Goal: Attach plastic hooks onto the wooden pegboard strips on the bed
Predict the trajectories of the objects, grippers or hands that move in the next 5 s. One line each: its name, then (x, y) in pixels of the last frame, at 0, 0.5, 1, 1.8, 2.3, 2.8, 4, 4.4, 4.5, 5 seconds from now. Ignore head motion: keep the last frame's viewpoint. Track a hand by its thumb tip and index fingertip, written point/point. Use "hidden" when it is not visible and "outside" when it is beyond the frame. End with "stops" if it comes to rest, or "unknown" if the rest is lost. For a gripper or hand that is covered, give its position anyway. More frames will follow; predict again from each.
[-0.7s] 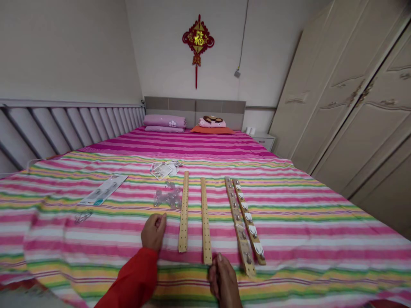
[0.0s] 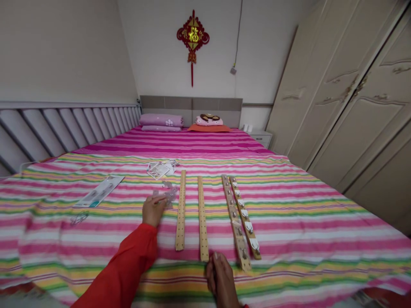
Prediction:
clear plastic adhesive hook: (162, 198) (185, 223) (203, 238) (205, 245) (204, 248) stops
left hand: (166, 199)/(166, 198) (182, 215)/(182, 213) (201, 242)/(197, 242) (204, 233)/(204, 232) (201, 234)/(204, 234) (198, 235)/(203, 238) (197, 248)/(205, 230) (197, 249)/(206, 228) (191, 244)/(204, 226) (168, 208)/(172, 206)
right hand: (215, 251)/(211, 263) (218, 251)/(217, 263) (208, 244)/(207, 247) (208, 241)/(209, 243) (208, 243)/(209, 245) (206, 243)/(209, 253) (206, 246)/(210, 249) (207, 249)/(209, 251) (210, 250)/(210, 253) (218, 253)/(214, 259)

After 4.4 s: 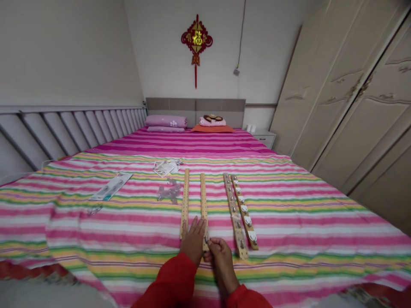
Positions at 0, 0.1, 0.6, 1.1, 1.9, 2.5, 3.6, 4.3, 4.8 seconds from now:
clear plastic adhesive hook: hidden hidden (170, 196) (174, 204) (202, 224) (207, 224) (205, 220) stops
left hand: (199, 240)/(208, 222) (194, 235)/(206, 220) (173, 203)/(177, 201) (173, 202)/(173, 202) (199, 219)/(201, 218) (202, 221)/(206, 224) (200, 220)/(206, 218) stops
right hand: (208, 239)/(211, 242) (211, 239)/(211, 244) (218, 243)/(215, 249) (214, 236)/(211, 240) (208, 225)/(203, 224) (214, 217)/(210, 213) (207, 211)/(205, 210) (207, 213)/(207, 209) (206, 211)/(208, 207)

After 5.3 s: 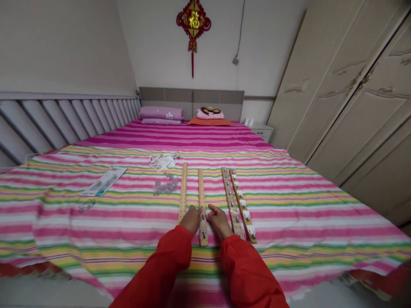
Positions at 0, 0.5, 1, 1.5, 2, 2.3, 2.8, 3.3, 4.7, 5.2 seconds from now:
clear plastic adhesive hook: hidden hidden hidden (167, 188) (181, 208) (191, 212) (193, 221) (195, 219) (198, 202) (202, 200)
left hand: (201, 215)/(205, 212) (191, 204)/(196, 198) (173, 190)/(175, 181) (168, 192)/(170, 192) (175, 210)/(177, 209) (184, 215)/(187, 214) (197, 224)/(196, 206) (191, 206)/(193, 206) (196, 197)/(195, 199) (201, 200)/(200, 200)
right hand: (206, 215)/(206, 204) (212, 214)/(211, 205) (213, 213)/(211, 206) (213, 213)/(211, 207) (211, 206)/(210, 209) (198, 209)/(198, 211) (199, 213)/(202, 212) (200, 215)/(202, 214) (201, 200)/(203, 198) (205, 194)/(204, 192)

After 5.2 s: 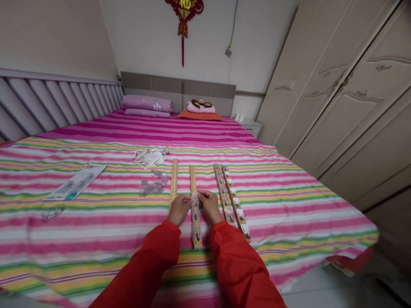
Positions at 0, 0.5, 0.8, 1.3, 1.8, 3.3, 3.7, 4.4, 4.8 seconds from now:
left hand: (193, 200)/(192, 200) (191, 202)/(192, 201) (190, 203)/(191, 197) (192, 203)/(197, 197) (196, 203)/(197, 198) (196, 202)/(197, 200) (194, 203)/(196, 199) (180, 197)/(183, 190) (164, 184)/(161, 185)

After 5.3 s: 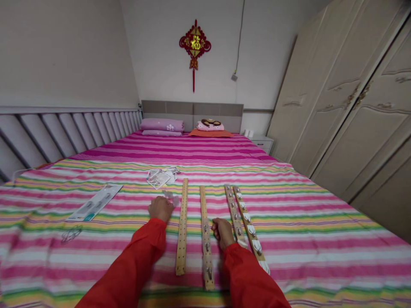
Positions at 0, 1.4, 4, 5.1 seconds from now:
clear plastic adhesive hook: (168, 200) (201, 212) stops
left hand: (168, 204)/(169, 206) (201, 213)/(198, 212) (204, 214)/(204, 206) unknown
right hand: (214, 219)/(216, 224) (204, 212)/(205, 213) (205, 209)/(207, 204) unknown

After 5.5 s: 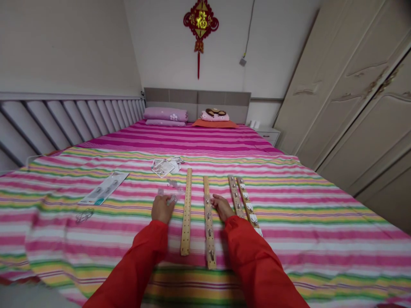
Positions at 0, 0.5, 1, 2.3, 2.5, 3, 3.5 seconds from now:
clear plastic adhesive hook: (171, 200) (169, 201) (165, 199) (200, 203) (200, 204) (206, 187) (208, 187)
left hand: (173, 200)/(170, 198) (169, 200)/(168, 200) (163, 199)/(161, 194) (200, 209)/(193, 198) (203, 209)/(198, 204) (207, 185)/(203, 183) (207, 186)/(205, 185)

